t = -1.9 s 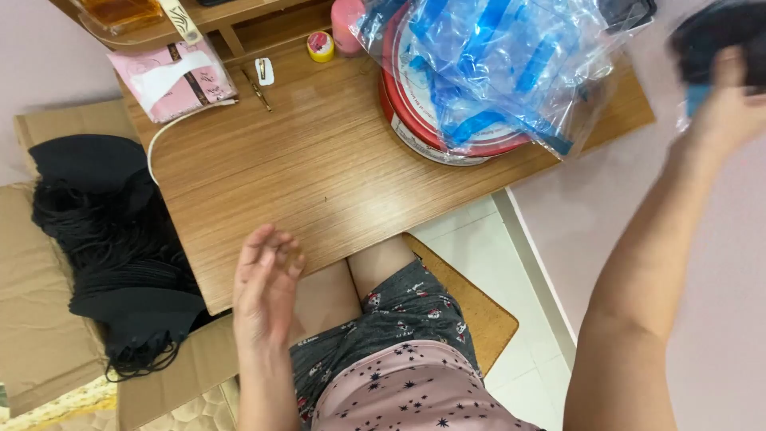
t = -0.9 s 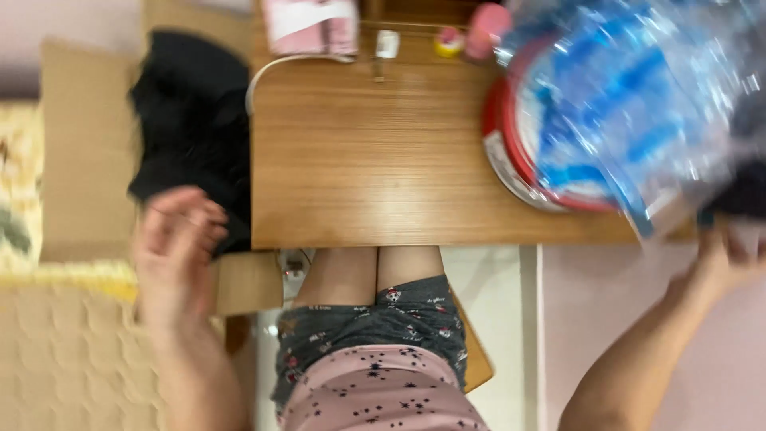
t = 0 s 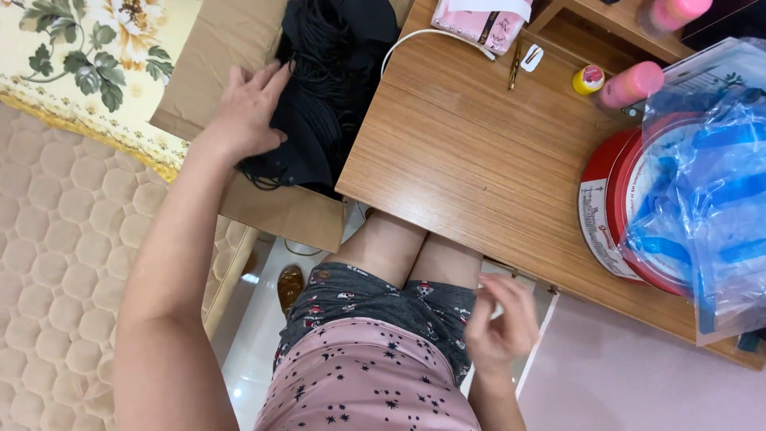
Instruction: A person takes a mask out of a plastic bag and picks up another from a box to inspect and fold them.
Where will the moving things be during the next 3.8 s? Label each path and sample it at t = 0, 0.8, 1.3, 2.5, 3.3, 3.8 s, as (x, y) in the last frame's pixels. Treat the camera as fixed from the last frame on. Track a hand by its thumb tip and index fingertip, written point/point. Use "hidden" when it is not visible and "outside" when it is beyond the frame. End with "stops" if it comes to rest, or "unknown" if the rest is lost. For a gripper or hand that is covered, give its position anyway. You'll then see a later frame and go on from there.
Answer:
stack of black masks: (299, 138) (270, 120) (411, 182) (485, 193) (494, 189) (491, 164)
left hand: (284, 137)/(290, 63) (268, 114)/(258, 89) (408, 164)/(401, 134) (471, 212)/(526, 170) (482, 205)/(522, 164) (472, 209)/(462, 205)
right hand: (491, 287)/(483, 280) (463, 261)/(443, 256) (454, 224)/(464, 215) (481, 211)/(513, 171) (484, 199)/(514, 175) (509, 178)/(537, 168)

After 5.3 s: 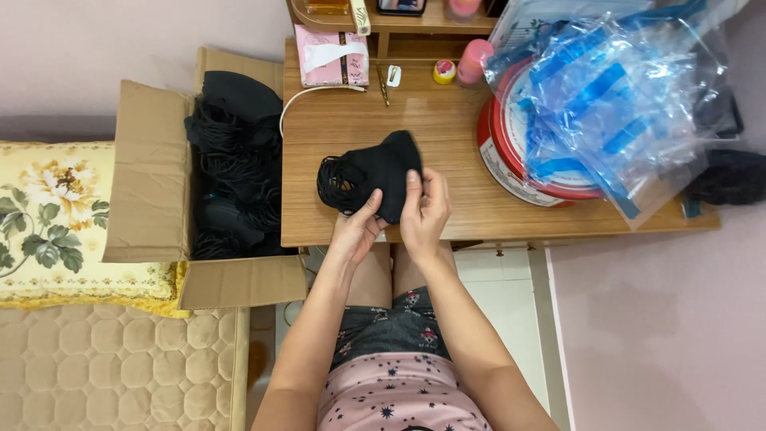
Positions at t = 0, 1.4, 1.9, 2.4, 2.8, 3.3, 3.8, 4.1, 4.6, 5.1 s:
stack of black masks: (371, 176) (330, 169) (342, 163) (340, 165) (342, 168) (322, 161) (329, 162) stops
black face mask: (395, 165) (410, 176) (407, 171) (409, 157) (409, 157) (409, 157) hidden hidden hidden hidden
black face mask: hidden hidden hidden (348, 150) (357, 131) (420, 152) (414, 150) stops
black face mask: hidden hidden hidden hidden hidden hidden hidden hidden (353, 147) (435, 149)
left hand: (379, 192)/(375, 173) (336, 187)/(329, 169) (345, 178)/(340, 159) (349, 174)/(344, 157) (353, 181)/(344, 162) (330, 173)/(334, 157) (339, 178)/(341, 163) (344, 178)/(339, 160) (347, 179)/(338, 159) (341, 173)/(340, 160)
right hand: (416, 174)/(414, 174) (412, 177)/(422, 147) (404, 170)/(410, 143) (370, 158)/(367, 149) (396, 146)/(403, 143) (449, 156)/(454, 155) (425, 155)/(429, 141) (358, 156)/(369, 130) (374, 153)/(381, 150) (463, 151)/(467, 150)

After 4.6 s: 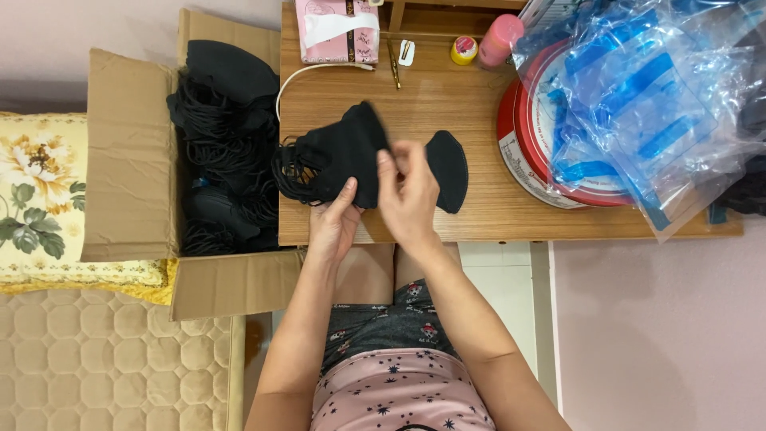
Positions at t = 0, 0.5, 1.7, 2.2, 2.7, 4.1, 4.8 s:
black face mask: (361, 150) (452, 149) (450, 169) hidden hidden hidden hidden
black face mask: hidden hidden hidden (404, 134) (442, 163) stops
right hand: (383, 153)/(392, 149) (481, 150)/(486, 148) (374, 159)/(387, 123) (429, 148)/(435, 141) (466, 161)/(469, 158) (378, 156)/(390, 129) (372, 169)/(379, 167)

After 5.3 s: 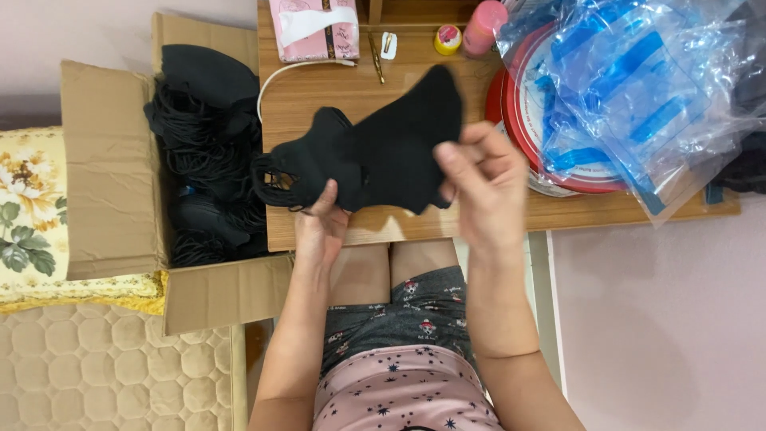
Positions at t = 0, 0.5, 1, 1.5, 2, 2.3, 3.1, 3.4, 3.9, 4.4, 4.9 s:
black face mask: (413, 134) (431, 155) (430, 161) (409, 164) (409, 164) (409, 164) (409, 164) hidden hidden hidden hidden
black face mask: hidden hidden hidden hidden hidden (333, 155) (435, 129) (428, 150) (423, 158) (424, 164) (424, 164)
left hand: (331, 173)/(329, 159) (331, 175)/(332, 156) (340, 180)/(330, 155) (342, 182)/(331, 159) (343, 182)/(331, 161) (344, 184)/(335, 164) (336, 177)/(336, 161) (337, 179)/(339, 166) (341, 182)/(338, 165) stops
right hand: (445, 149)/(455, 140) (448, 158)/(453, 157) (450, 161)/(463, 148) (431, 157)/(436, 139) (363, 191)/(369, 152) (349, 195)/(351, 176) (470, 147)/(474, 144) (459, 164)/(460, 163) (452, 173)/(469, 157) (435, 167)/(440, 151) (355, 167)/(370, 133)

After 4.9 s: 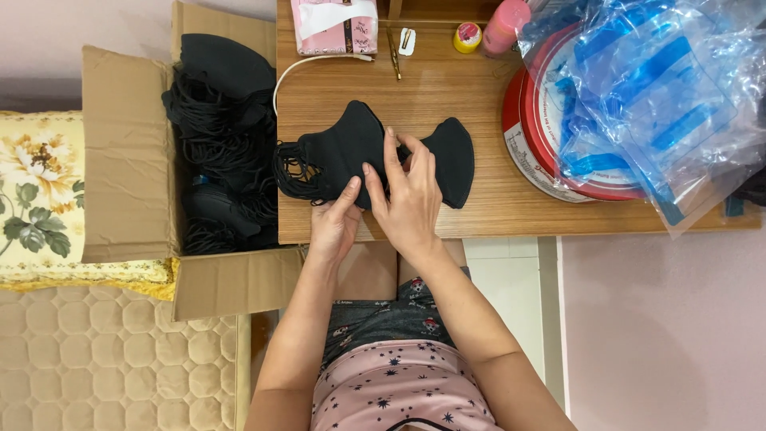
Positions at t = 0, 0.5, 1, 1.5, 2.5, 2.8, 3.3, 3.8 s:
black face mask: hidden hidden (362, 152) (481, 119) (439, 160) stops
right hand: (369, 163)/(386, 129) (372, 164)/(385, 132) (387, 162)/(389, 156) (504, 132)/(506, 130) (462, 169)/(479, 157) (445, 162)/(453, 145) (374, 171)/(385, 134) (372, 180)/(366, 165)

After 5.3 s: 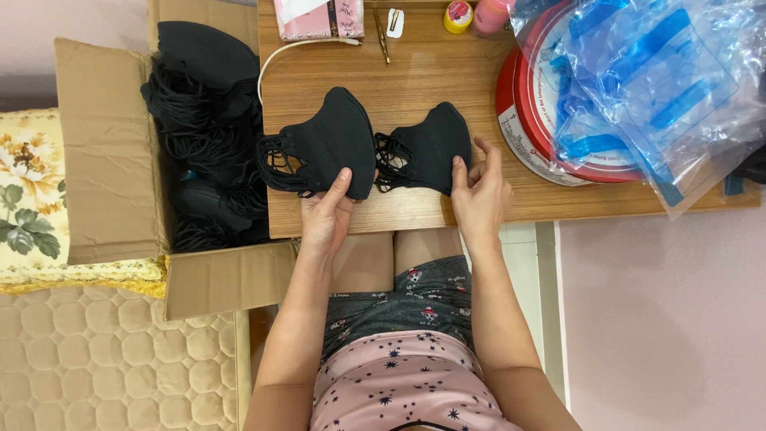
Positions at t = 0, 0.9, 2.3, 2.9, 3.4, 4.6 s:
black face mask: (432, 148) (465, 170) (465, 170) (465, 170) hidden hidden
black face mask: hidden hidden (349, 139) (460, 104) (433, 149) (439, 151)
left hand: (345, 171)/(330, 148) (354, 168)/(338, 147) (357, 167)/(333, 140) (360, 166)/(340, 142) (357, 168)/(338, 144) (353, 169)/(338, 145)
right hand: (461, 160)/(476, 143) (359, 164)/(372, 129) (368, 160)/(374, 150) (484, 130)/(489, 121) (458, 156)/(463, 154) (371, 181)/(382, 143)

